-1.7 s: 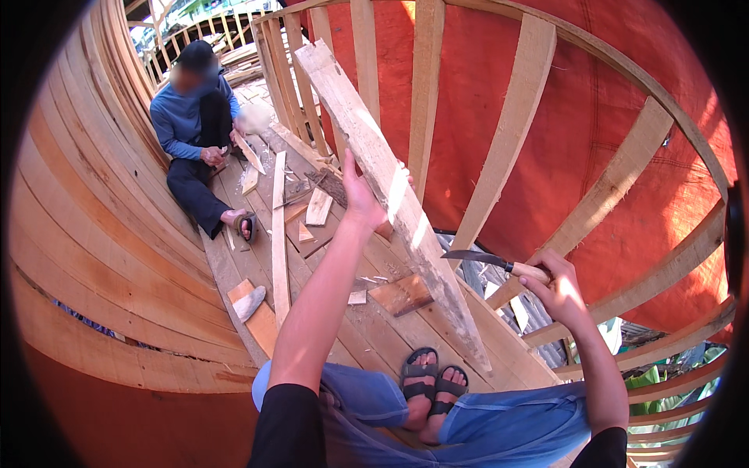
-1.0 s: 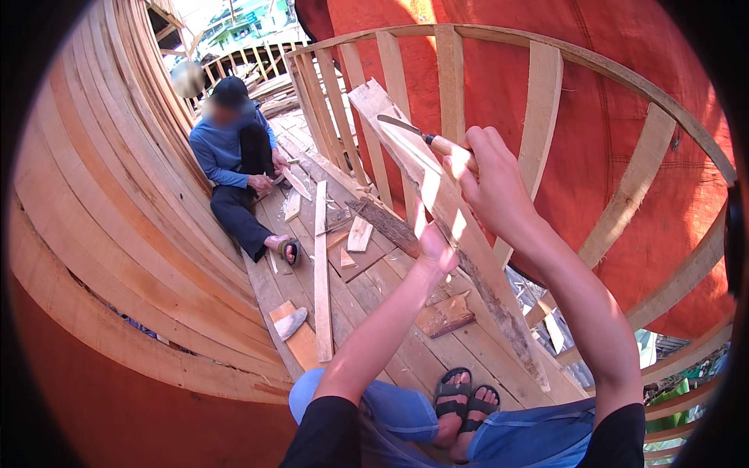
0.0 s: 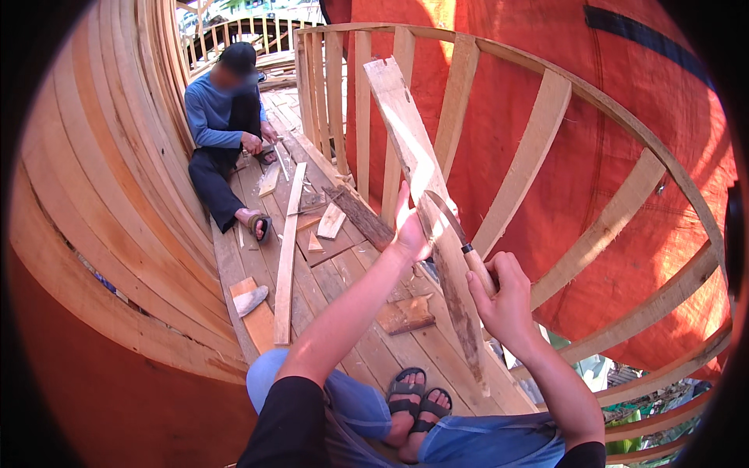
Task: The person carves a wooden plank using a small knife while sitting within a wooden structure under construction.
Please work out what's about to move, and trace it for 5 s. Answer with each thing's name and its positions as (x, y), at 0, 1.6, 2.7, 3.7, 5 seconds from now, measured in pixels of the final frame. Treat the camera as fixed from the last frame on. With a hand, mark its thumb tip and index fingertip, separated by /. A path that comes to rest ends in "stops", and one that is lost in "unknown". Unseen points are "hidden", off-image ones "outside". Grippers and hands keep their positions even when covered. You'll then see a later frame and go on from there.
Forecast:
long tapered wooden plank: (429, 197) (403, 194) (423, 188) (315, 203) (311, 270)
curved knife with wooden handle: (465, 245) (519, 317) (476, 226) (471, 325) (390, 324)
left hand: (403, 181)/(450, 197) (351, 151)/(407, 159) (386, 162)/(437, 169) (240, 165)/(300, 157) (257, 237)/(274, 230)
right hand: (474, 275)/(491, 274) (526, 337)/(538, 329) (482, 255)/(500, 249) (485, 340)/(488, 340) (387, 332)/(387, 339)

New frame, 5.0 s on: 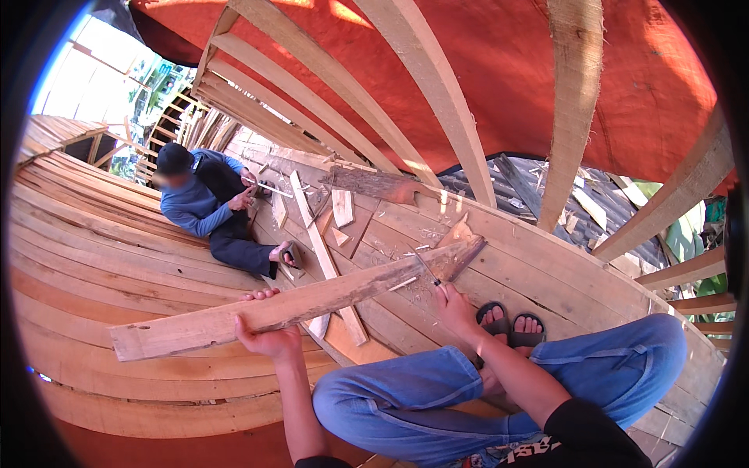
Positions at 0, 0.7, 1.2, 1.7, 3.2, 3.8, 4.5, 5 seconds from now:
curved knife with wooden handle: (433, 278) (395, 284) (409, 277) (423, 275) (423, 274) (413, 276) (447, 266) (429, 272)
right hand: (432, 290)/(440, 294) (407, 298)/(418, 296) (418, 289)/(426, 289) (421, 290)/(429, 291) (428, 282)/(434, 288) (419, 285)/(427, 288) (447, 277)/(454, 282) (431, 281)/(438, 287)

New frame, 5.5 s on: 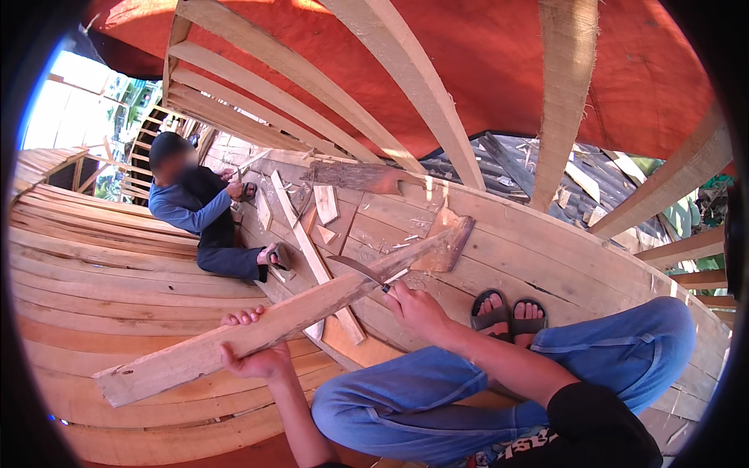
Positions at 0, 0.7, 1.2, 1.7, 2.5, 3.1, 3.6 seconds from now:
curved knife with wooden handle: (383, 285) (417, 266) (401, 272) (395, 274) (396, 278) (408, 271) (381, 285)
right hand: (389, 295)/(400, 293) (415, 278)/(427, 282) (403, 285)/(414, 287) (405, 281)/(416, 284) (408, 282)/(419, 286) (408, 285)/(419, 285) (395, 294)/(407, 289)

